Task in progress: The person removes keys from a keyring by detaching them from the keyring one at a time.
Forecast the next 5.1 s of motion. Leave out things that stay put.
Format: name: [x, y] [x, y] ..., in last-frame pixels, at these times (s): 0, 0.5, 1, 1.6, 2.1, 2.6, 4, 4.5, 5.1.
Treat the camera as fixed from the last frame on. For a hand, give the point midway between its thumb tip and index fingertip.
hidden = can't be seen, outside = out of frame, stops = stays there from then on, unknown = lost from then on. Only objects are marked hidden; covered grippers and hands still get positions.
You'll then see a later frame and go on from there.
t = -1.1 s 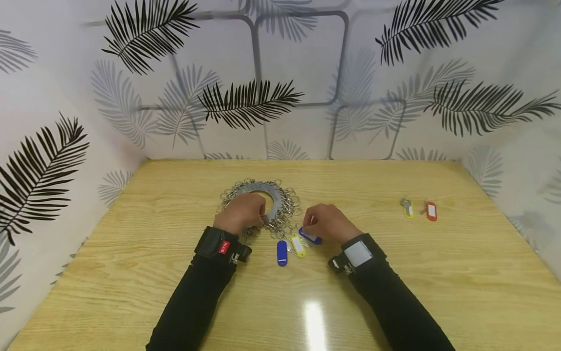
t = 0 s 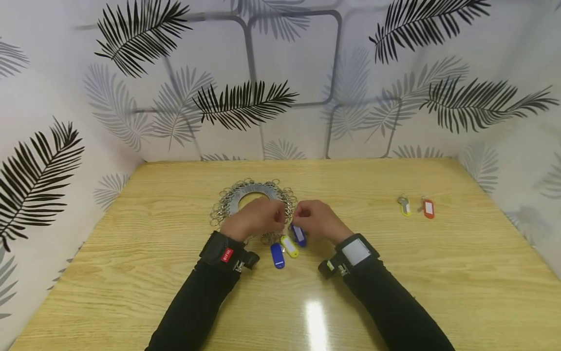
key with blue tag and white label: [298, 234] [298, 229] [301, 225] stops
left hand: [283, 223] [290, 219] [293, 216] stops

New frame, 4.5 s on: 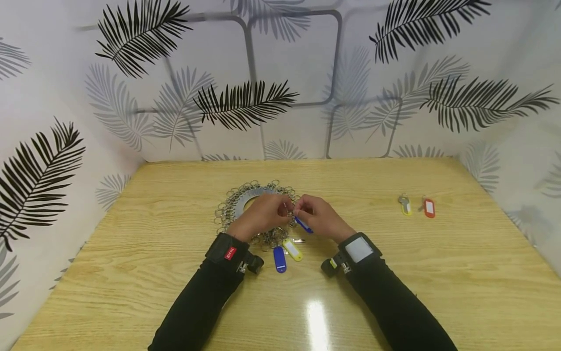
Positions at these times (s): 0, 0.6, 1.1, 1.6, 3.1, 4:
key with blue tag and white label: [302, 223] [304, 223] [304, 223] [303, 224] [305, 223] [295, 211]
left hand: [293, 213] [294, 215] [294, 213] [294, 213] [295, 214] [291, 197]

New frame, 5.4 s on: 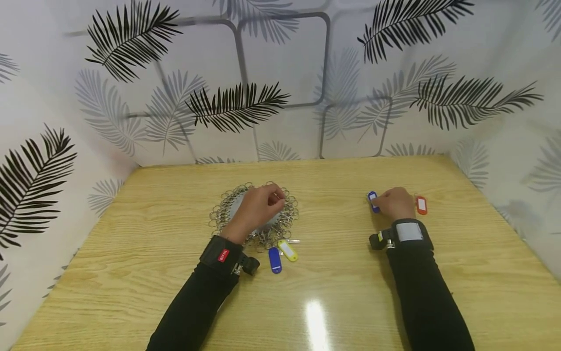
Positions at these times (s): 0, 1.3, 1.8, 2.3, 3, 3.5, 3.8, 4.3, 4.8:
metal key organizer disc with small rings: [253, 214] [257, 208] [257, 201] [259, 201] [258, 203] [260, 205] stops
key with yellow tag: [288, 251] [289, 252] [297, 224] stops
left hand: [286, 199] [276, 224] [281, 214] [287, 222] [285, 220] [289, 215] stops
right hand: [370, 203] [289, 237] [301, 221] [298, 221] [292, 218] [292, 209] stops

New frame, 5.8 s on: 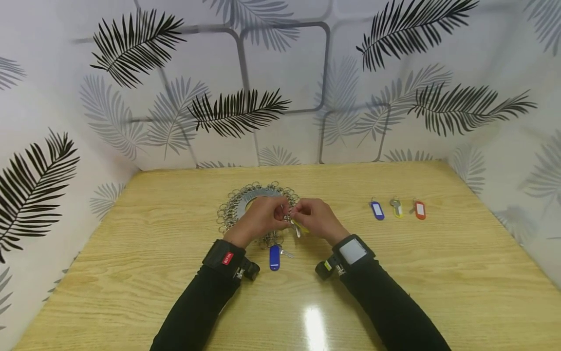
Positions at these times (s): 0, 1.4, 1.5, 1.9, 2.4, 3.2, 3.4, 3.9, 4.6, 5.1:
key with yellow tag: [299, 228] [299, 228] [299, 228] [300, 228] [299, 227] [301, 228] [301, 228] [301, 229] [336, 208] [353, 209]
right hand: [293, 212] [292, 214] [292, 213] [291, 212] [292, 212] [291, 212] [292, 212] [290, 212] [330, 194] [349, 195]

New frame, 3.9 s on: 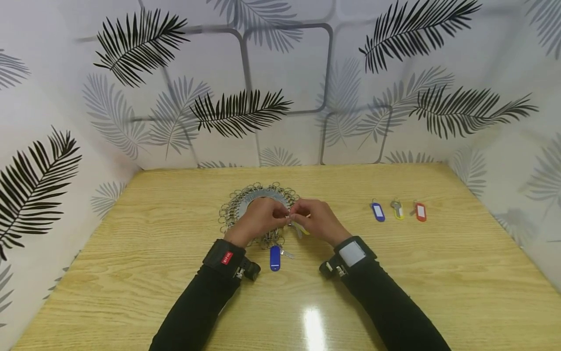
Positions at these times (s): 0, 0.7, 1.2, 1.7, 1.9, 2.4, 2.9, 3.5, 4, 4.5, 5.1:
key with yellow tag: [302, 229] [337, 209] [354, 210] stops
key with plain blue tag: [275, 258] [275, 258] [275, 258] [275, 258] [276, 258] [293, 231] [291, 248] [292, 227] [293, 222] [294, 218] [296, 218]
left hand: [291, 216] [292, 221] [289, 219] [279, 219] [277, 217] [283, 218] [283, 226] [284, 220] [286, 217] [290, 218] [291, 215]
right hand: [291, 213] [331, 195] [350, 197] [285, 237] [280, 237] [288, 214] [285, 234] [289, 211] [291, 208] stops

